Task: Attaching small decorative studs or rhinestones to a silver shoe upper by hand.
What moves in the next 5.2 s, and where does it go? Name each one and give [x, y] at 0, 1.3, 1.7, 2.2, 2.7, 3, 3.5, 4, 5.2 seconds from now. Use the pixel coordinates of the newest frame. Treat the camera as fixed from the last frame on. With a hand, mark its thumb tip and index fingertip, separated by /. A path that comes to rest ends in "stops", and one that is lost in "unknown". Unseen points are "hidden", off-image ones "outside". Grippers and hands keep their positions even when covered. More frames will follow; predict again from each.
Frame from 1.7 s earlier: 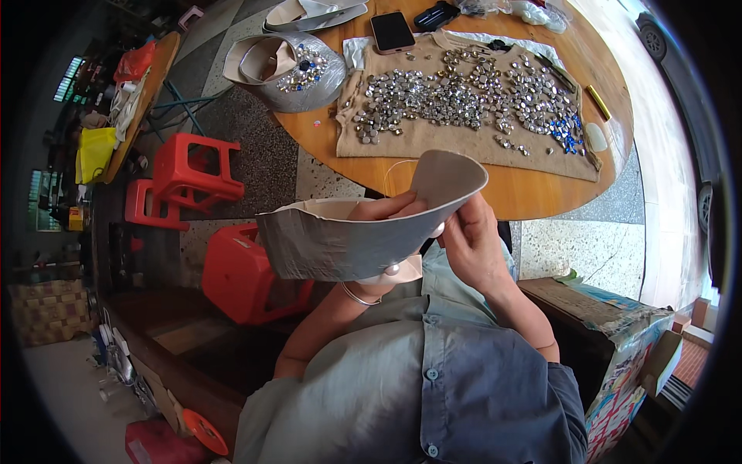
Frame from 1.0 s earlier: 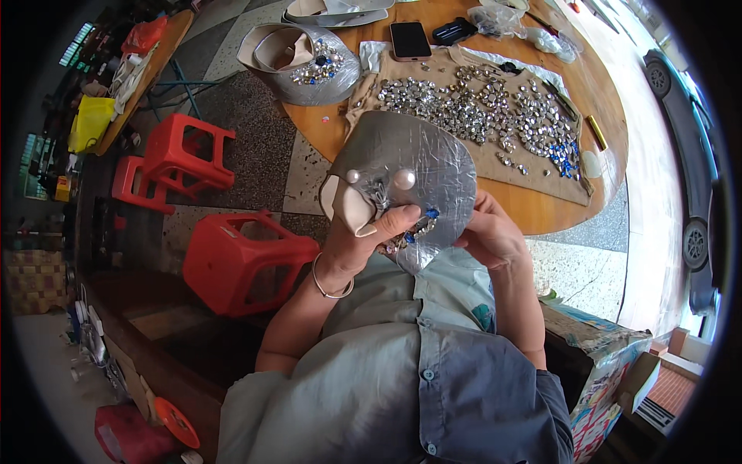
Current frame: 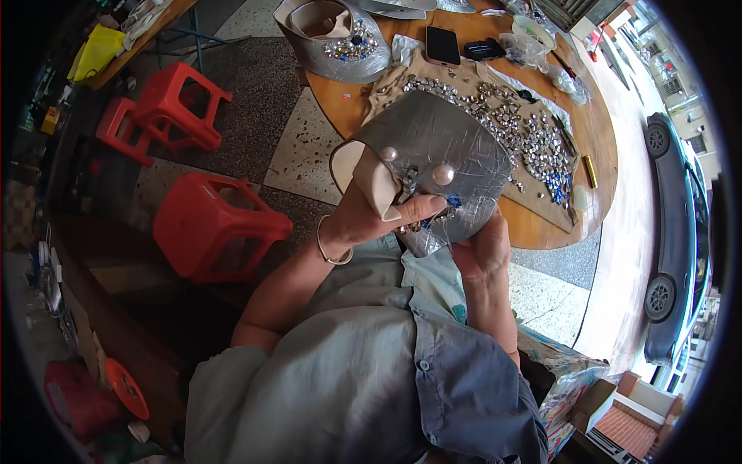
silver shoe upper with pearls and rhinestones: [427, 165] [454, 197] [457, 171] [448, 166] [442, 168] [451, 169] [462, 189] [450, 194] [433, 169]
sewing needle with thread: hidden hidden [541, 191] [482, 195] [475, 202] [484, 200] hidden hidden [479, 202]
left hand: [444, 203]/[444, 155] [478, 295]/[490, 258] [484, 209]/[480, 182] [479, 202]/[478, 178] [468, 202]/[464, 178] [469, 200]/[463, 177] [475, 209]/[470, 172] [461, 231]/[461, 199] [449, 181]/[441, 162]
right hand: [472, 192]/[452, 176] [505, 242]/[500, 237] [539, 197]/[533, 183] [487, 199]/[493, 190] [476, 209]/[481, 203] [497, 196]/[496, 190] [479, 210]/[460, 189] [479, 211]/[474, 198] [489, 209]/[483, 213]

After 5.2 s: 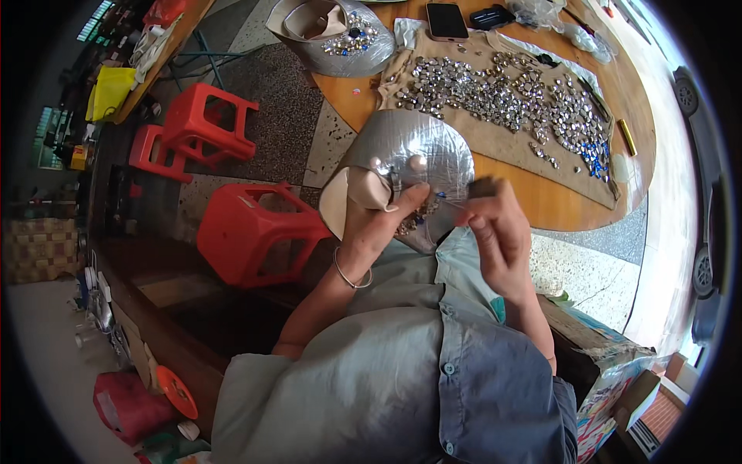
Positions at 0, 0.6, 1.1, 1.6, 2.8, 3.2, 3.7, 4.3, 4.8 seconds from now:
silver shoe upper with pearls and rhinestones: [406, 168] [378, 154] [372, 159] [379, 144] [378, 138] [383, 151] [373, 155] [315, 133] [296, 143]
sewing needle with thread: [454, 205] [478, 172] [433, 182] [438, 168] [420, 169] [425, 183] [422, 186] [531, 148] [597, 205]
left hand: [426, 180]/[416, 158] [412, 171]/[405, 157] [427, 181]/[420, 162] [423, 174]/[416, 152] [413, 161]/[402, 146] [413, 164]/[399, 156] [401, 168]/[392, 167] [323, 135]/[316, 121] [300, 146]/[294, 131]
right hand: [466, 213]/[462, 217] [497, 175]/[486, 166] [446, 186]/[445, 178] [450, 196]/[448, 186] [442, 180]/[438, 169] [434, 195]/[435, 183] [430, 193]/[431, 191] [582, 181]/[555, 189] [635, 219]/[612, 227]

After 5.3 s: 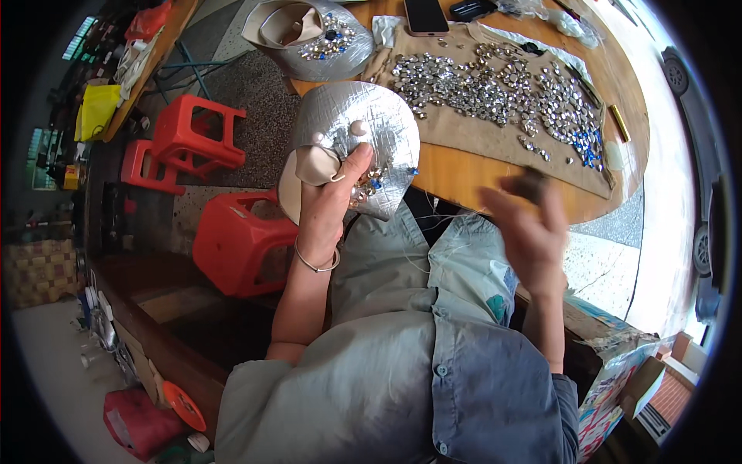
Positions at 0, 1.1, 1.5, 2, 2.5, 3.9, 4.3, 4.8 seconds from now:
silver shoe upper with pearls and rhinestones: [357, 142] [371, 134] [368, 135] [366, 135] [357, 135] [371, 141] [381, 152] [398, 144]
sewing needle with thread: [499, 191] [419, 193] [407, 206] [376, 238] [396, 153] [425, 157] [434, 169] [443, 168]
left hand: [367, 146]/[356, 124] [399, 154]/[377, 124] [398, 157]/[380, 133] [385, 144]/[370, 125] [399, 167]/[390, 144] [424, 177]/[418, 150] [429, 190]/[426, 162] [446, 183]/[437, 158]
right hand: [504, 201]/[498, 188] [413, 202]/[429, 188] [421, 218]/[405, 209] [402, 259]/[385, 252] [414, 153]/[418, 144] [427, 159]/[430, 156] [434, 170]/[437, 168] [449, 169]/[449, 163]

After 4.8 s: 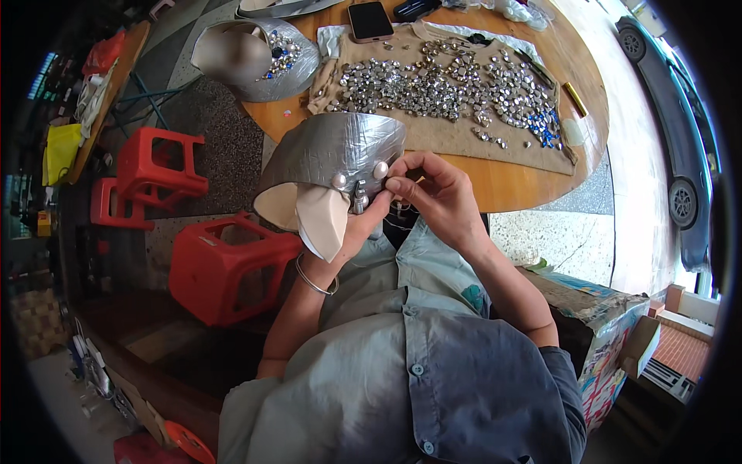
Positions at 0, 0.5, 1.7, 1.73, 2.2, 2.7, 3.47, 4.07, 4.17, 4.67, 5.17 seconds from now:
silver shoe upper with pearls and rhinestones: [339, 165] [333, 171] [350, 181] [350, 181] [357, 162] [365, 164] stops
sewing needle with thread: [387, 181] [399, 184] [420, 183] [420, 183] [436, 151] [448, 107] [462, 94] [503, 50] [496, 51] [510, 7] [539, 82]
left hand: [392, 196]/[380, 172] [399, 204]/[392, 179] [416, 200]/[399, 164] [415, 200]/[399, 164] [367, 153]/[377, 148] [431, 109]/[427, 103] [459, 102]/[458, 94] [445, 112]/[440, 102] [434, 118]/[429, 103] [436, 140]/[429, 140] [428, 130]/[422, 136]
right hand: [392, 182]/[393, 175] [404, 187]/[407, 182] [423, 173]/[420, 173] [423, 173]/[421, 173] [445, 139]/[441, 141] [459, 106]/[458, 104] [467, 93]/[469, 94] [506, 53]/[502, 54] [497, 52]/[493, 54] [519, 5]/[510, 9] [565, 29]/[564, 25]

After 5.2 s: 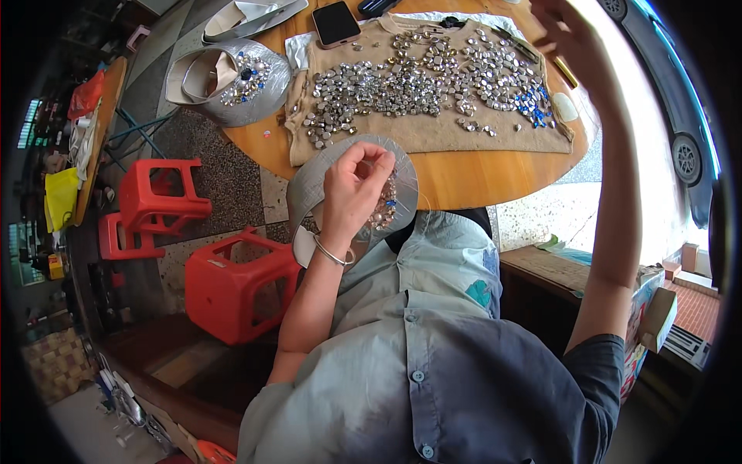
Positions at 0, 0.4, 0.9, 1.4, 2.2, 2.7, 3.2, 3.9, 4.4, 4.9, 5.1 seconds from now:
silver shoe upper with pearls and rhinestones: [354, 189] [354, 189] [354, 189] [354, 189] [351, 190] [325, 214] [316, 246] [326, 233] [347, 233] stops
sewing needle with thread: [510, 87] [533, 162] [632, 319] [582, 239] [363, 70] [627, 137] [688, 187] hidden hidden hidden hidden
left hand: [393, 157]/[388, 162] [375, 155]/[372, 162] [319, 158]/[323, 162] [257, 46]/[277, 41] [319, 248]/[317, 228] [270, 299]/[282, 302] [266, 320]/[270, 310] [282, 324]/[281, 300] [315, 324]/[310, 288] [316, 320]/[310, 281] [315, 312]/[312, 276]
right hand: [540, 11]/[539, 5] [554, 170]/[533, 166] [612, 415]/[611, 395] [412, 135]/[384, 115] [382, 61]/[348, 73] unknown

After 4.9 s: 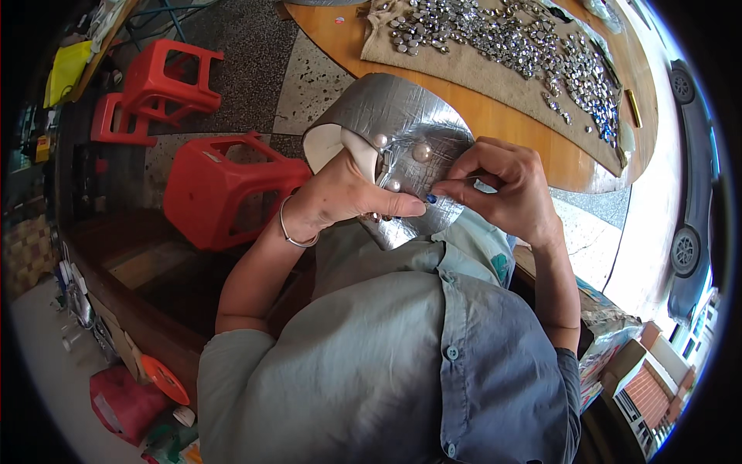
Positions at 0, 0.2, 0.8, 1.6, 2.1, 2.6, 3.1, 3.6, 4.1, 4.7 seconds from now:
silver shoe upper with pearls and rhinestones: [397, 148] [400, 149] [230, 49] [79, 230] [107, 287] [80, 186] hidden outside outside outside
sewing needle with thread: hidden hidden [650, 155] hidden hidden [703, 308] [660, 55] [588, 15] [609, 41] [605, 48]
left hand: [426, 213]/[426, 154] [435, 198]/[437, 146] [322, 59]/[290, 46] [68, 181]/[81, 202] [91, 273]/[96, 268] [90, 165]/[96, 174] unknown
right hand: [443, 189]/[461, 181] [447, 188]/[481, 188] [618, 184]/[640, 181] unknown

